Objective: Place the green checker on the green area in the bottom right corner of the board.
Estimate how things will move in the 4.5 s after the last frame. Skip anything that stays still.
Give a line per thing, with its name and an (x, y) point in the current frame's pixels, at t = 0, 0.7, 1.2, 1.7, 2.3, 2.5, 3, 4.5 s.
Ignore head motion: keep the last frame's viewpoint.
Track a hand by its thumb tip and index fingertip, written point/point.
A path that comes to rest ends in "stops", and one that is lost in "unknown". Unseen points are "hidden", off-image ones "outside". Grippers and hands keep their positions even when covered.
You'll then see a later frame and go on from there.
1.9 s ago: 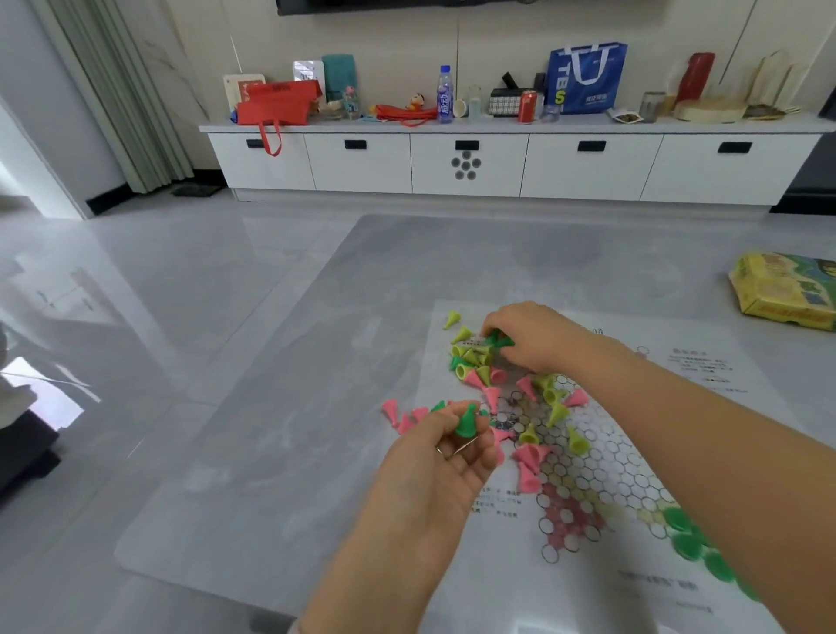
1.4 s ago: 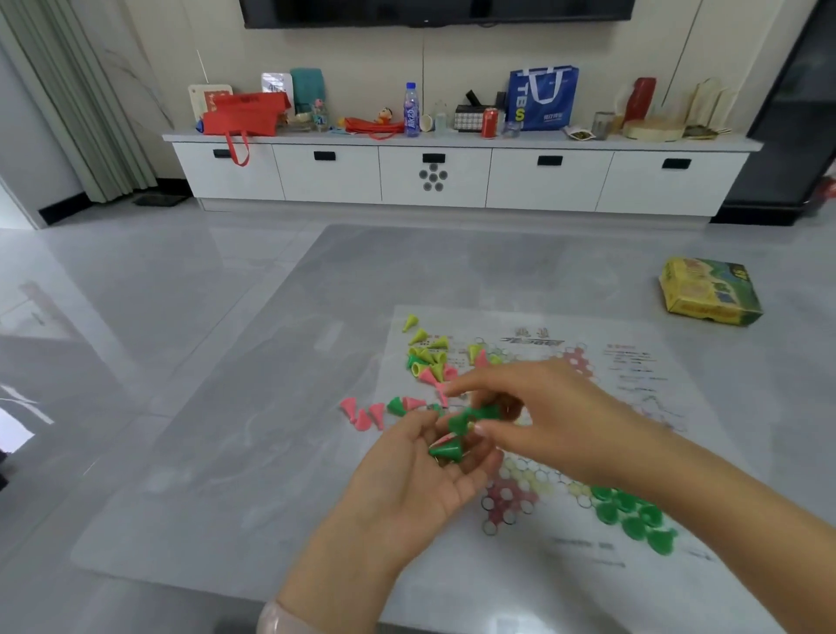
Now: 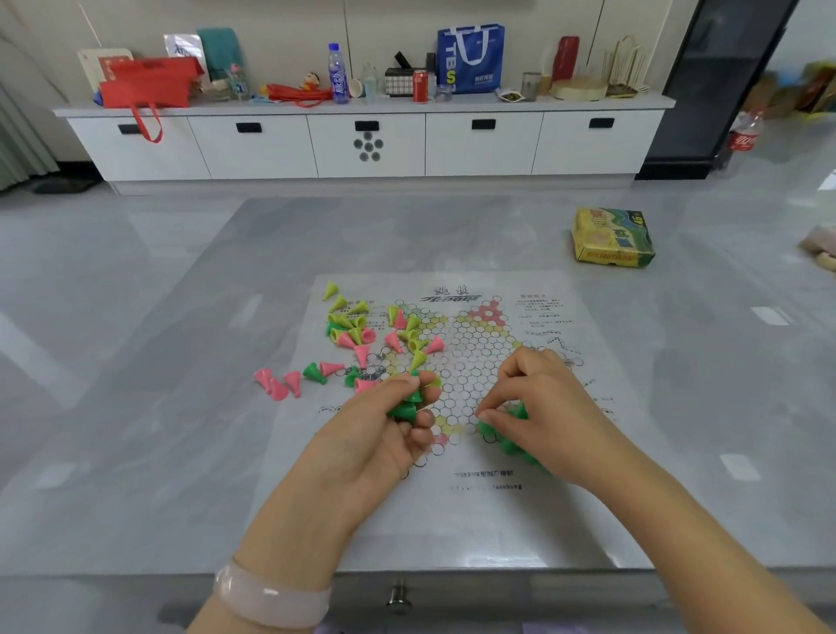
green cone checker: (413, 396) (407, 395) (410, 395) (467, 393) (541, 382) (529, 386) (529, 390) hidden
green cone checker: (404, 412) (398, 411) (400, 412) (416, 416) (423, 403) (421, 390) (419, 389) (475, 371)
left hand: (423, 383)/(438, 383) (417, 381)/(433, 379) (419, 381)/(434, 379) (468, 403)/(451, 399) (436, 416)/(449, 394) (442, 398)/(442, 381) (439, 393)/(436, 386) (322, 366)/(318, 340)
right hand: (473, 409)/(468, 403) (483, 416)/(480, 420) (484, 408)/(472, 404) (464, 385)/(457, 396) (546, 367)/(540, 374) (536, 372)/(529, 375) (533, 374)/(526, 376) (480, 351)/(474, 356)

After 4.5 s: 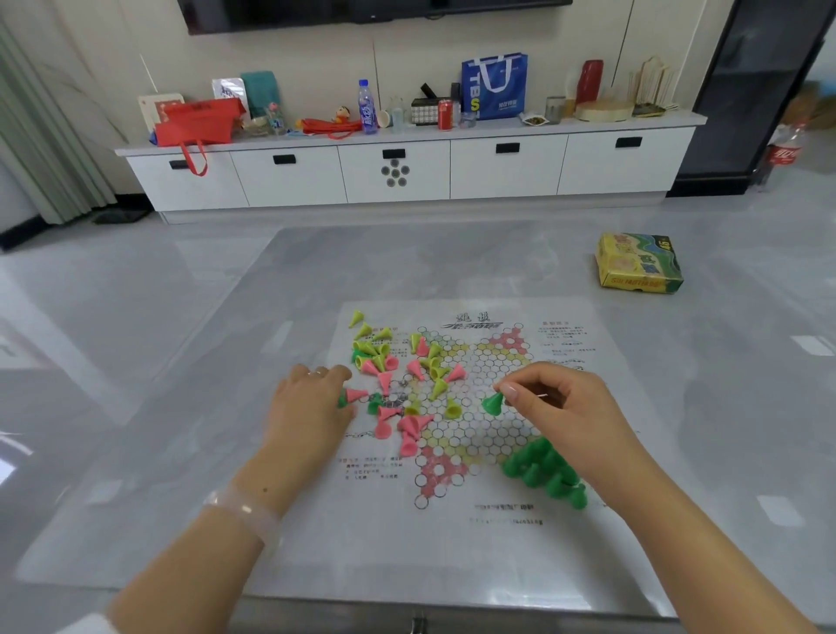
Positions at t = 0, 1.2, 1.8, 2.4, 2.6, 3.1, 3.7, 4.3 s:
green cone checker: (492, 404) (502, 409) (506, 412) (533, 378) (541, 370) (562, 412) (528, 420) (534, 428)
green cone checker: (341, 399) hidden hidden (352, 407) (376, 429) (397, 432) stops
green cone checker: (374, 404) hidden hidden hidden hidden (407, 442) stops
green cone checker: (358, 358) (358, 358) (358, 359) (367, 377) (383, 405) (408, 407) stops
left hand: (346, 393)/(343, 367) (338, 334)/(339, 330) (342, 356)/(347, 347) (374, 381)/(382, 375) (390, 399)/(396, 397) (414, 398)/(424, 404) stops
right hand: (498, 384)/(491, 389) (506, 389)/(502, 397) (510, 392)/(503, 400) (551, 362)/(538, 365) (561, 363)/(549, 359) (563, 392)/(557, 399) (521, 396)/(524, 406) (529, 406)/(528, 415)

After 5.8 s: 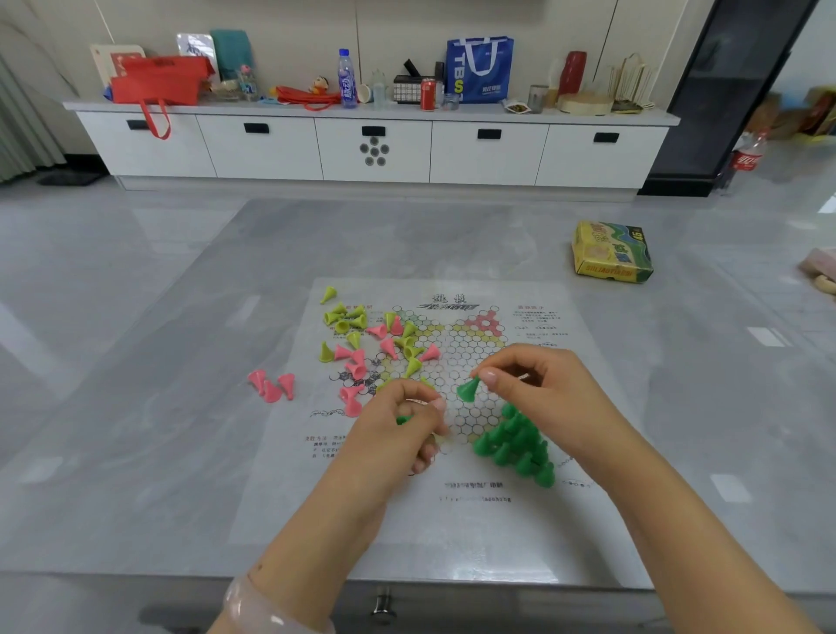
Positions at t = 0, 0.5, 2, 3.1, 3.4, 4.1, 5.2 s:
green cone checker: (402, 421) (412, 427) (416, 413) (476, 418) (477, 424) (479, 425) hidden
green cone checker: hidden (395, 429) (421, 456) (411, 405) (413, 406) (431, 411) (463, 393)
green cone checker: (468, 390) (491, 413) (487, 418) hidden hidden hidden hidden
left hand: (441, 404)/(444, 398) (419, 414)/(426, 393) (393, 368)/(445, 379) (414, 415)/(423, 384) (400, 394)/(419, 380) (424, 407)/(419, 378) (365, 405)/(372, 367)
right hand: (474, 372)/(470, 379) (490, 391)/(487, 395) (421, 423)/(419, 419) (466, 397)/(464, 403) (469, 405)/(470, 410) (473, 394)/(465, 392) (468, 377)/(468, 393)

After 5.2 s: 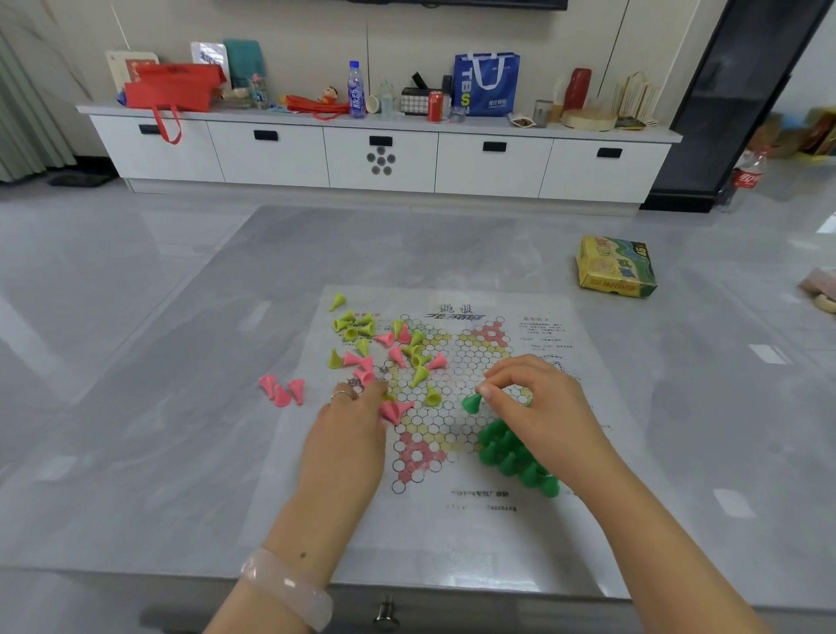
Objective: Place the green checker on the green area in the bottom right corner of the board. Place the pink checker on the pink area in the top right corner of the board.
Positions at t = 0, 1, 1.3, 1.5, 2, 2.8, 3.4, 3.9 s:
green cone checker: (472, 403) (470, 444) (470, 443) (469, 443) (469, 443) (469, 443) (469, 443) hidden
pink cone checker: hidden (380, 430) (380, 430) (378, 426) (345, 426) (294, 424) (301, 403) (376, 421)
pink cone checker: hidden hidden (320, 384) (308, 389) (260, 385) (247, 424) (304, 437) (355, 449)
yellow-green cone checker: hidden (378, 408) (378, 408) (376, 409) hidden hidden hidden (254, 430)
left hand: (373, 412)/(381, 374) (366, 386)/(373, 377) (328, 383)/(336, 365) (316, 388)/(323, 378) (268, 392)/(278, 380) (247, 393)/(251, 394) (295, 389)/(306, 413) (373, 408)/(385, 430)
right hand: (477, 386)/(477, 402) (464, 420)/(463, 422) (437, 399)/(428, 366) (362, 443)/(379, 376) (310, 411)/(292, 405) (309, 410)/(307, 397) (298, 400)/(298, 397) (379, 415)/(372, 416)

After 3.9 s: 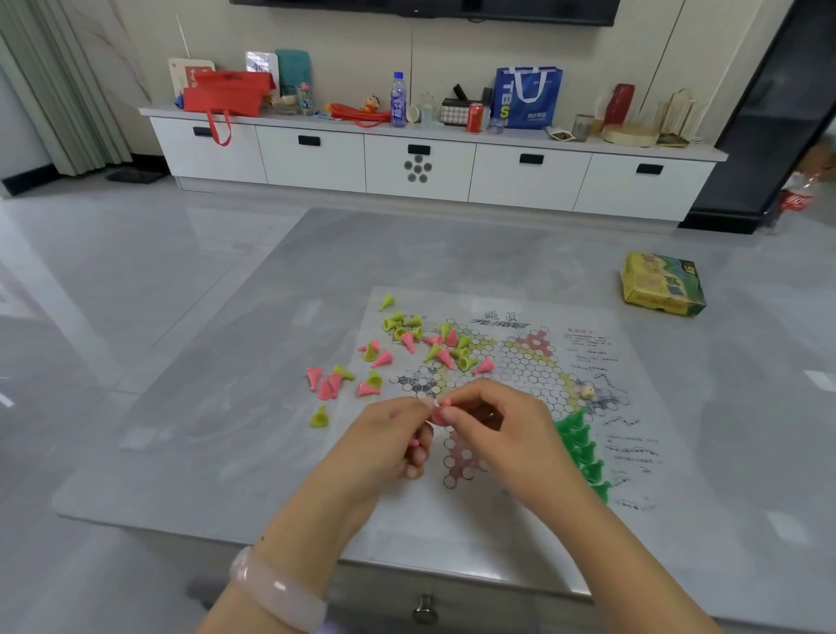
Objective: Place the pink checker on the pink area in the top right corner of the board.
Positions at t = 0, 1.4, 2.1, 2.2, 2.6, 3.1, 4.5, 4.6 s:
pink cone checker: (439, 416) (450, 479) stops
pink cone checker: (414, 442) (422, 436) (465, 459) (469, 458) (496, 431) (469, 467) hidden hidden
left hand: (430, 405)/(445, 426) (433, 380)/(460, 413) (485, 419)/(460, 483) (490, 425)/(465, 483) (426, 404)/(443, 397) (416, 409)/(434, 392) (326, 365)/(305, 368) (342, 369)/(309, 369)
right hand: (440, 411)/(436, 411) (462, 427)/(454, 424) (463, 448)/(443, 414) (465, 448)/(442, 425) (489, 430)/(491, 432) (467, 456)/(463, 458) (413, 408)/(394, 395) (384, 382)/(367, 371)

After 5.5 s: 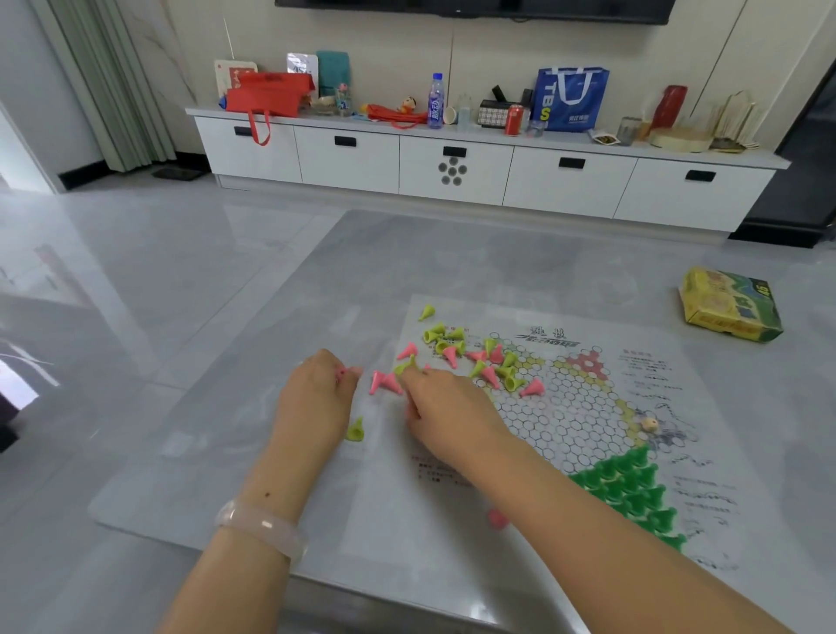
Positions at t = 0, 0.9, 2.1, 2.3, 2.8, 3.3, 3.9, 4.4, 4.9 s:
pink cone checker: hidden hidden (549, 444) (549, 442) (548, 436) (548, 431) (500, 482) (503, 494) (504, 496)
handful of pink cone checkers: (350, 373) hidden (425, 442) (446, 452) (493, 475) (460, 444) (431, 431) (432, 429) (459, 443)
left hand: (350, 357)/(340, 371) (341, 371)/(355, 374) (436, 389)/(439, 410) (466, 398)/(465, 420) (506, 429)/(521, 465) (472, 400)/(471, 424) (446, 403)/(446, 405) (447, 399)/(449, 396) (469, 419)/(471, 421)
right hand: (412, 393)/(404, 375) (371, 373)/(368, 356) (539, 444)/(510, 382) (537, 442)/(521, 397) (512, 421)/(493, 413) (533, 432)/(538, 434) (495, 464)/(491, 475) (494, 478)/(498, 491) (499, 450)/(501, 465)

